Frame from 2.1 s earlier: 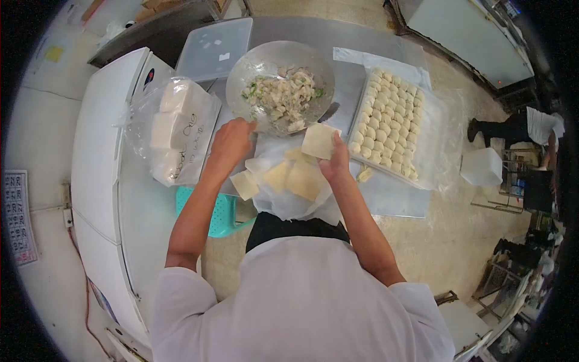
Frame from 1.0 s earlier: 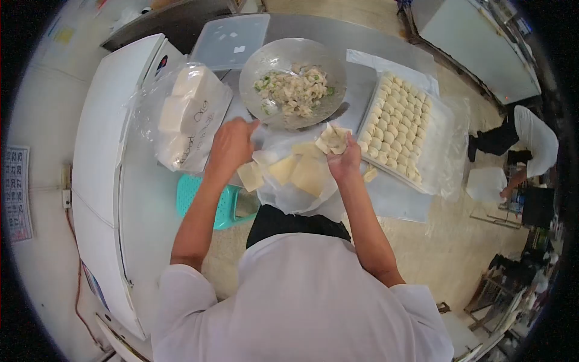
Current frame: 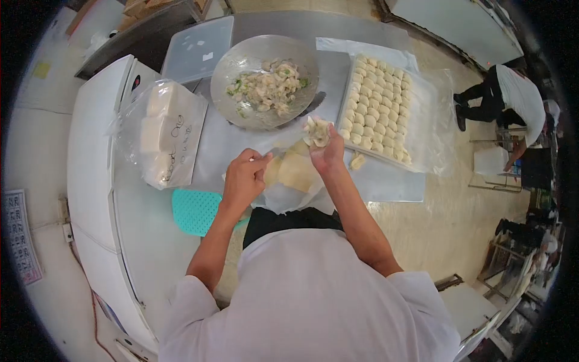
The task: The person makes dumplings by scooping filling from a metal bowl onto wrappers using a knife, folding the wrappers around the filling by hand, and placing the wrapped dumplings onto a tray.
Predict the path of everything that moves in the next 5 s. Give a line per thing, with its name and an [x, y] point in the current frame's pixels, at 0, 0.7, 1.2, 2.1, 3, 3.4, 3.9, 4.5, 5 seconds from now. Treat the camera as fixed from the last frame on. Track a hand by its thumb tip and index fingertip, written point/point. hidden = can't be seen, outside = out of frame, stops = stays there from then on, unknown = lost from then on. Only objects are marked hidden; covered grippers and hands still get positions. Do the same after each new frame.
metal knife: [282, 151] [305, 140] [313, 128] [349, 129] [337, 114] [296, 119] [278, 125] [273, 132] [282, 136]
square dumpling wrapper: [317, 132] [328, 129] [457, 157] [453, 149] [359, 155] [303, 159] [272, 161] [261, 172] [263, 176]
left hand: [266, 167]/[276, 156] [278, 162]/[287, 153] [279, 157]/[293, 137] [340, 157]/[339, 148] [343, 144]/[346, 141] [304, 149]/[310, 146] [282, 155]/[291, 153] [275, 165]/[284, 160] [283, 168]/[292, 163]
right hand: [332, 125]/[317, 117] [313, 151]/[321, 122] [436, 132]/[427, 134] [422, 151]/[427, 135] [411, 155]/[411, 147] [417, 155]/[415, 150] [409, 153]/[411, 151] [403, 152]/[407, 150] [409, 157]/[409, 151]

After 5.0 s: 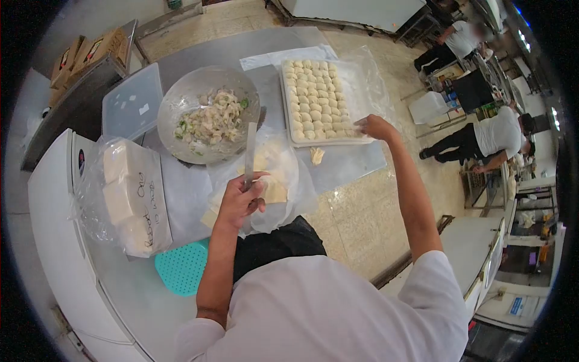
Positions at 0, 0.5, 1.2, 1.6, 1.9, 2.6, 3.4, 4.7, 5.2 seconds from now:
metal knife: [250, 154] [274, 135] [292, 132] [304, 119] [290, 124] [285, 114] [284, 92] [204, 190] [203, 143]
clear plastic liner sheet: [371, 91] [372, 90] [372, 90] [372, 90] [372, 90] [372, 90] [372, 104] [368, 107] [368, 107]
square dumpling wrapper: [259, 188] [303, 150] [329, 129] [371, 109] [372, 110] [374, 112] [374, 112] hidden hidden
square dumpling wrapper: hidden hidden hidden hidden hidden hidden hidden [270, 169] [288, 150]
left hand: [263, 182]/[267, 176] [296, 155]/[296, 152] [312, 148]/[308, 144] [318, 148]/[316, 144] [307, 149]/[303, 145] [293, 133]/[290, 132] [285, 106]/[281, 104] [207, 210]/[199, 200] [204, 156]/[205, 146]
right hand: [361, 131]/[358, 127] [302, 167]/[303, 151] [317, 152]/[324, 144] [358, 132]/[365, 117] [367, 122]/[360, 112] [409, 119]/[408, 115] [367, 138]/[363, 140] [277, 162]/[275, 160] [307, 131]/[287, 132]

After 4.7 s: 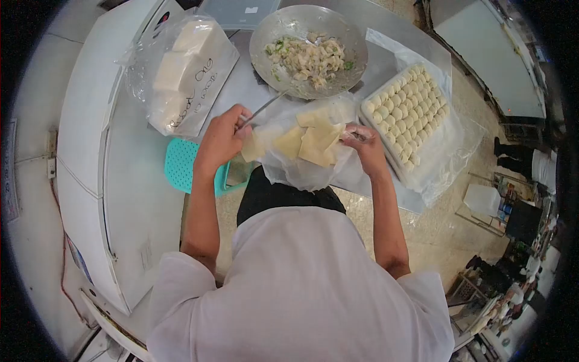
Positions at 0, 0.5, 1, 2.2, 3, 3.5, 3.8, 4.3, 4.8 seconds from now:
metal knife: [260, 110] [289, 70] [300, 88] [303, 64] [333, 120] [343, 114] [329, 124] [356, 113] [350, 112]
square dumpling wrapper: [331, 137] [360, 133] [343, 115] [349, 119] [356, 110] [369, 100] [367, 127] [434, 145] [437, 156]
left hand: [248, 130]/[248, 116] [281, 82]/[289, 74] [280, 92]/[283, 87] [294, 80]/[294, 77] [309, 134]/[319, 127] [312, 133]/[325, 123] [300, 145]/[320, 133] [328, 138]/[343, 122] [317, 137]/[331, 120]
right hand: [342, 136]/[342, 133] [388, 132]/[370, 118] [359, 111]/[348, 102] [367, 113]/[357, 104] [371, 108]/[358, 94] [366, 127]/[373, 103] [354, 126]/[364, 118] [450, 134]/[438, 125] [441, 152]/[436, 153]

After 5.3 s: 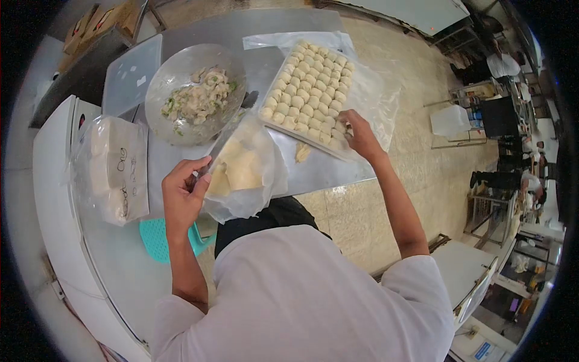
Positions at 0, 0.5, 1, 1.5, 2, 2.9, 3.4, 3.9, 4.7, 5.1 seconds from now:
metal knife: [222, 142] [176, 159] [168, 172] [174, 152] [166, 167] [212, 159] [186, 126] [183, 110] [209, 155] [208, 152]
square dumpling wrapper: hidden hidden [242, 171] [246, 139] [236, 173] [265, 149] [260, 142] [247, 140] [234, 139] [244, 127]
left hand: [207, 180]/[208, 159] [179, 189]/[171, 170] [171, 197]/[164, 180] [171, 174]/[169, 160] [166, 192]/[163, 177] [228, 181]/[221, 180] [182, 143]/[182, 141] [182, 124]/[179, 122] [197, 170]/[206, 156] [199, 183]/[206, 167]
right hand: [349, 133]/[340, 116] [249, 173]/[241, 166] [248, 162]/[244, 156] [260, 122]/[252, 122] [236, 186]/[236, 179] [259, 150]/[256, 147] [274, 130]/[257, 129] [258, 129]/[249, 128] [247, 126]/[230, 125] [258, 116]/[240, 112]

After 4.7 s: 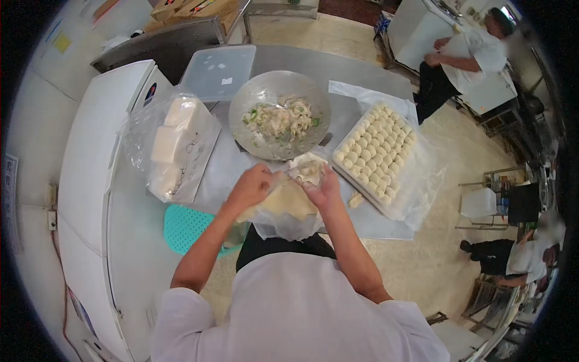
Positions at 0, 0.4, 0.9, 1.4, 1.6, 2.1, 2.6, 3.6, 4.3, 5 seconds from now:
metal knife: [284, 174] [292, 171] [296, 178] [250, 177] [267, 199] [337, 243] [337, 257] [323, 137] [317, 166] [226, 180]
square dumpling wrapper: [308, 168] [321, 161] [322, 157] [302, 193] [313, 205] [351, 263] [387, 277] [405, 177] [404, 178] hidden
left hand: [268, 183]/[281, 173] [273, 194]/[285, 183] [277, 195]/[287, 185] [231, 196]/[241, 183] [264, 208]/[264, 199] [348, 272]/[337, 264] [346, 281]/[337, 274] [335, 160]/[325, 153] [337, 187]/[326, 182] [242, 201]/[238, 203]
right hand: [322, 162]/[308, 155] [336, 157]/[322, 147] [330, 158]/[319, 145] [293, 195]/[293, 191] [308, 199]/[304, 205] [365, 261]/[344, 249] [395, 265]/[382, 272] [408, 180]/[408, 170] [408, 184]/[402, 174] [325, 240]/[327, 241]

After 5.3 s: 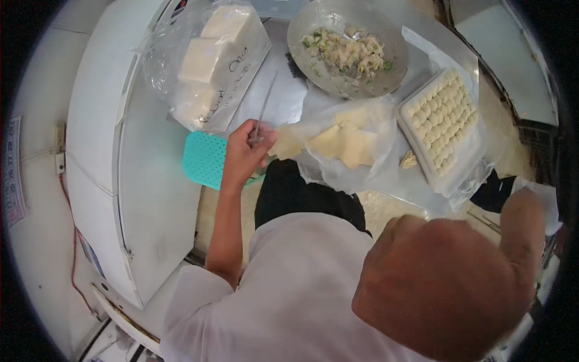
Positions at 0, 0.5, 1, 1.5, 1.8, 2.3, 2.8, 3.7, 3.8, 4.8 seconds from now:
metal knife: [265, 107] [278, 96] [295, 99] [291, 97] [309, 112] [328, 113] [336, 118] [333, 63] [335, 69] [357, 105]
square dumpling wrapper: hidden hidden hidden hidden hidden [361, 145] [354, 147] [393, 133] [389, 128] [380, 116]
left hand: [276, 136]/[269, 134] [280, 129]/[275, 123] [297, 130]/[289, 125] [296, 125]/[291, 121] [317, 133]/[312, 128] [328, 138]/[323, 132] [335, 144]/[330, 138] [320, 71]/[325, 67] [317, 73]/[322, 70] [340, 111]/[343, 106]
right hand: [375, 303]/[374, 301] [312, 312]/[309, 304] [315, 293]/[312, 281] [348, 154]/[352, 148] [349, 149]/[354, 144] [344, 154]/[348, 145] [350, 140]/[353, 137] [411, 131]/[398, 118] [406, 123]/[392, 111] [399, 112]/[384, 101]

